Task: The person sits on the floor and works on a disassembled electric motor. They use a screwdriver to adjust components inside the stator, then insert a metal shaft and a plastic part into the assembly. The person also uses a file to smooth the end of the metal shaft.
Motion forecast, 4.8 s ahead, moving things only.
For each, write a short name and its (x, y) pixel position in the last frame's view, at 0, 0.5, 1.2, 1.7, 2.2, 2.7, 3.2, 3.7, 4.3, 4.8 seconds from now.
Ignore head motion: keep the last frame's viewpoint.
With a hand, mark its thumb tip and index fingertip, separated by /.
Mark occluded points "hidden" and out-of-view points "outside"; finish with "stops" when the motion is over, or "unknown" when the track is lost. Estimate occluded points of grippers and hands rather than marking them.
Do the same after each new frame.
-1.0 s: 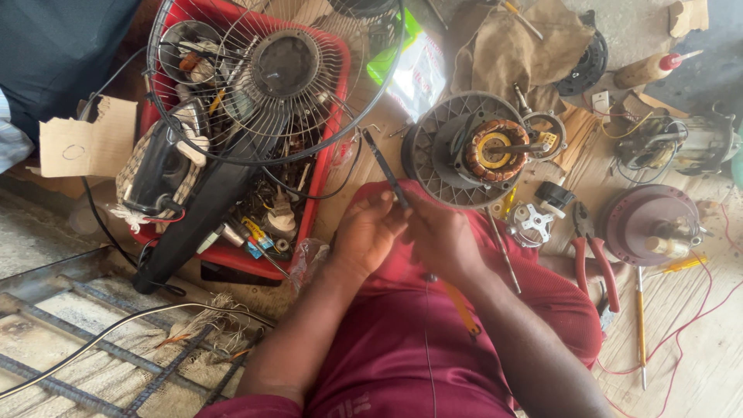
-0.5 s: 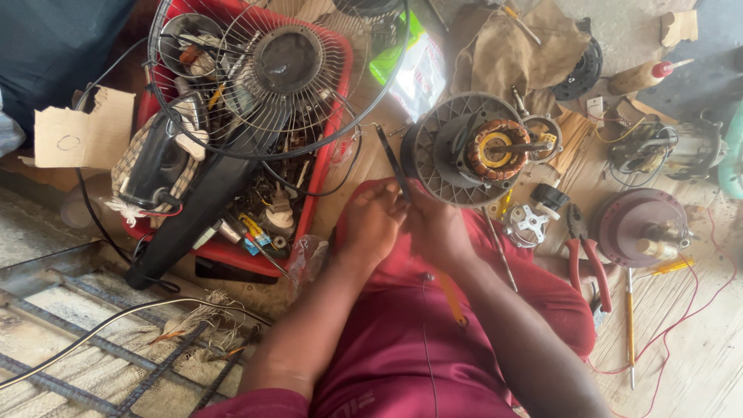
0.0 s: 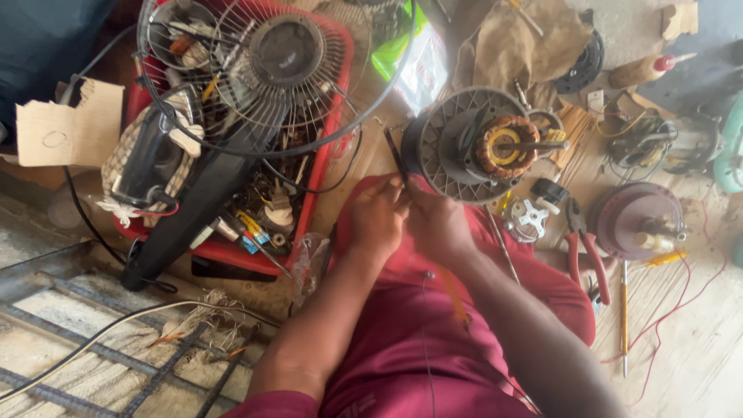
left hand: (394, 176)/(406, 173) (408, 199)/(406, 190) (391, 174)/(401, 173) (391, 175)/(402, 177) (393, 173)/(403, 174) (398, 175)/(408, 176) (401, 175)/(408, 176) (401, 165)/(407, 183) (403, 184)/(410, 182) (404, 178)/(413, 177)
right hand: (416, 204)/(407, 188) (422, 213)/(413, 186) (413, 210)/(408, 182) (420, 218)/(410, 193) (418, 206)/(414, 178) (422, 222)/(413, 195) (414, 200)/(413, 172) (422, 212)/(418, 190) (425, 220)/(420, 190) (417, 200)/(414, 169)

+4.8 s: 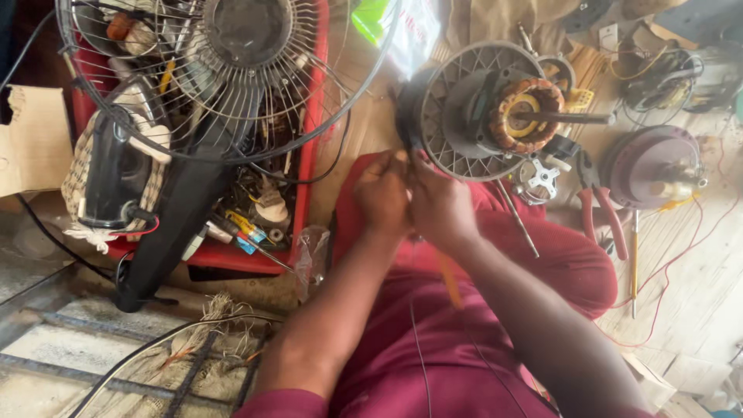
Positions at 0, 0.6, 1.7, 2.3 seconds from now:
left hand: (401, 153)/(411, 151) (395, 154)/(406, 150) (393, 161)/(396, 157) (389, 161)/(395, 152)
right hand: (419, 182)/(414, 147) (433, 195)/(422, 160) (427, 195)/(419, 157) (424, 194)/(417, 153)

